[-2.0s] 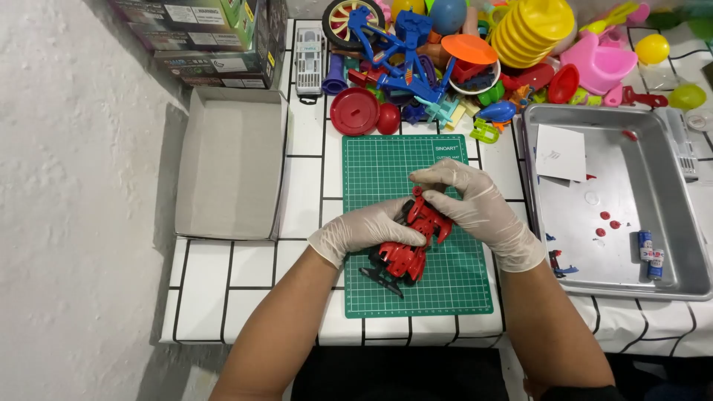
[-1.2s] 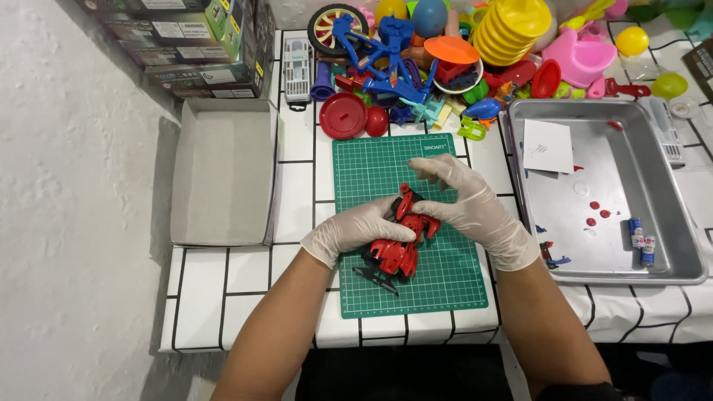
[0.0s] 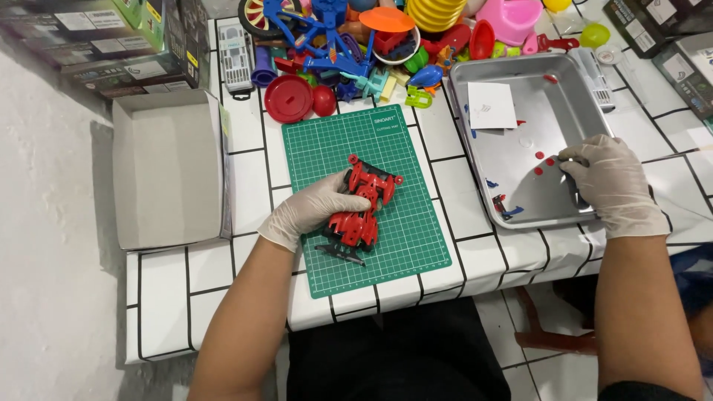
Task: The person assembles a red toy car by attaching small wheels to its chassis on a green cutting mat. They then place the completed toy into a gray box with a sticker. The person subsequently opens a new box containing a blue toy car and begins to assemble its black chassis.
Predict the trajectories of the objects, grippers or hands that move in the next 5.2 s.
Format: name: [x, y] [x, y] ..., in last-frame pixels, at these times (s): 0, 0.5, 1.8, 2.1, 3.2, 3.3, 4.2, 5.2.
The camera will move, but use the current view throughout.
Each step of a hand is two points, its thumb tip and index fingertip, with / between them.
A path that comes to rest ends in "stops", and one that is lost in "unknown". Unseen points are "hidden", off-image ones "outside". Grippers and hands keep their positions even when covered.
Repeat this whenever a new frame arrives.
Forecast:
right hand: [567, 164]/[562, 158] [575, 160]/[572, 154] [533, 138]/[532, 133] [445, 136]/[444, 132] [355, 162]/[356, 157] stops

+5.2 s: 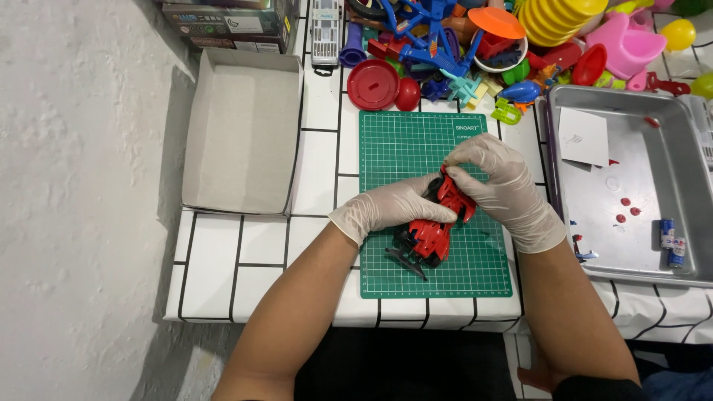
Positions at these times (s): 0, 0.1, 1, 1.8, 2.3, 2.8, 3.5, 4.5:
red toy car: [437, 218] [436, 219] [437, 219] [437, 219] [437, 219] [436, 219] [436, 217] [423, 152]
left hand: [456, 222]/[463, 190] [455, 222]/[462, 191] [458, 224]/[466, 193] [459, 222]/[463, 195] [458, 223]/[461, 195] [460, 224]/[463, 194] [460, 221]/[462, 196] [420, 139]/[427, 129]
right hand: [444, 168]/[446, 163] [443, 168]/[448, 163] [445, 169]/[445, 163] [443, 168]/[448, 163] [448, 171]/[449, 161] [444, 169]/[447, 164] [463, 163]/[463, 150] [640, 188]/[657, 189]

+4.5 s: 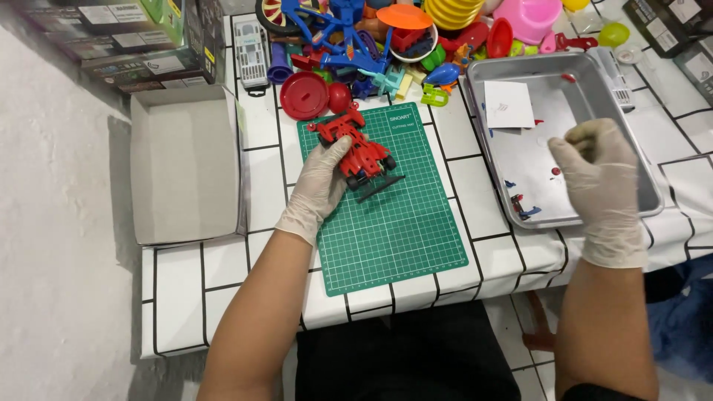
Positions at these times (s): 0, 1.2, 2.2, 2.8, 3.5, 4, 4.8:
red toy car: [355, 149] [334, 133] [327, 130] [324, 129] [320, 131] [330, 131] [338, 130]
small red roller wheel: hidden [443, 135] [383, 151] [379, 152] [377, 144] [386, 145] [394, 141]
left hand: [347, 138]/[355, 127] [338, 127]/[331, 114] [338, 128]/[336, 123] [334, 123]/[330, 119] [324, 121]/[320, 115] [323, 127]/[329, 111] [331, 128]/[343, 115]
right hand: [554, 141]/[568, 139] [436, 139]/[439, 118] [380, 157]/[380, 143] [379, 159]/[377, 144] [381, 159]/[388, 132] [547, 141]/[545, 126] [587, 161]/[566, 159]

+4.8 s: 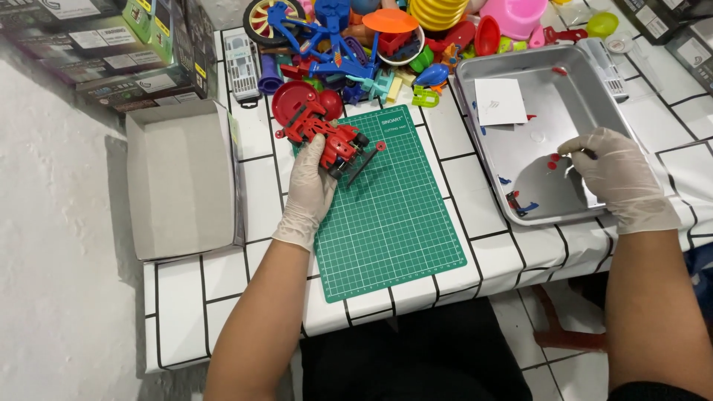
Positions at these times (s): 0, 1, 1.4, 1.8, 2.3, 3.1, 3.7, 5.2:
red toy car: [328, 137] [335, 139] [339, 140] [340, 142] stops
small red roller wheel: [381, 146] [389, 148] [394, 155] [393, 161] [389, 165] stops
left hand: [319, 136]/[332, 122] [339, 146]/[343, 130] [351, 148]/[349, 128] [360, 151]/[348, 134] stops
right hand: [580, 154]/[560, 153] [553, 136]/[549, 138] [435, 128]/[433, 129] [395, 146]/[401, 143] [393, 158]/[395, 157] [391, 160]/[390, 160] [392, 161]/[392, 161] [391, 168]/[388, 165]

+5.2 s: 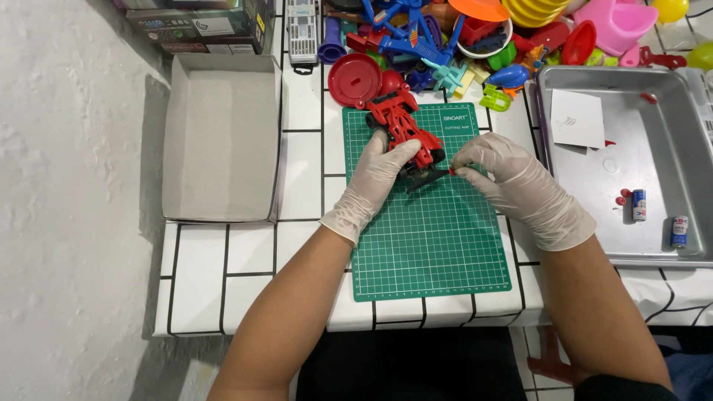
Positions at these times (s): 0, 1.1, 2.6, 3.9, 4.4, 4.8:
red toy car: [404, 134] [404, 133] [393, 127] [395, 120] stops
small red roller wheel: [452, 172] [453, 171] [453, 146] [459, 124] stops
small red roller wheel: [619, 200] [619, 200] [618, 194] [483, 174] [448, 169] [440, 170]
left hand: [424, 141]/[411, 125] [422, 142]/[410, 124] [404, 134]/[400, 118] [407, 135]/[398, 116] [416, 138]/[405, 119] [418, 139]/[410, 120]
right hand: [453, 171]/[451, 167] [454, 170]/[451, 165] [631, 191]/[624, 192] [477, 182]/[483, 159] [441, 176]/[447, 158] [434, 178]/[439, 160]

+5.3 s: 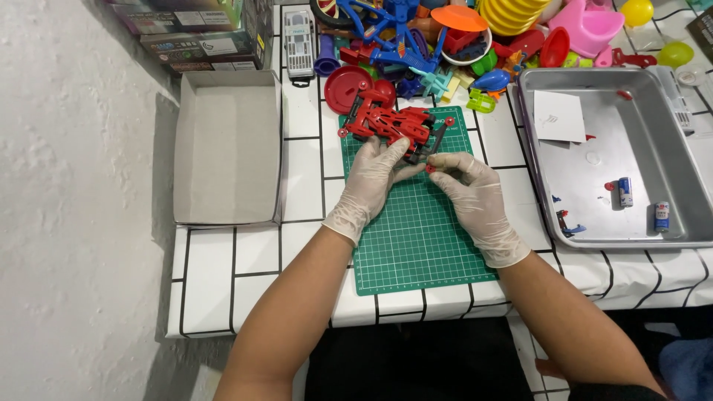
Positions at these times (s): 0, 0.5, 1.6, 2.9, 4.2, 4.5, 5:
left hand: [410, 139]/[400, 122] [408, 138]/[395, 117] [396, 134]/[390, 125] [406, 134]/[392, 115] [413, 141]/[392, 119] stops
right hand: [425, 175]/[428, 158] [424, 177]/[430, 160] [618, 203]/[607, 197] [445, 158]/[445, 153] [428, 167]/[428, 166] stops

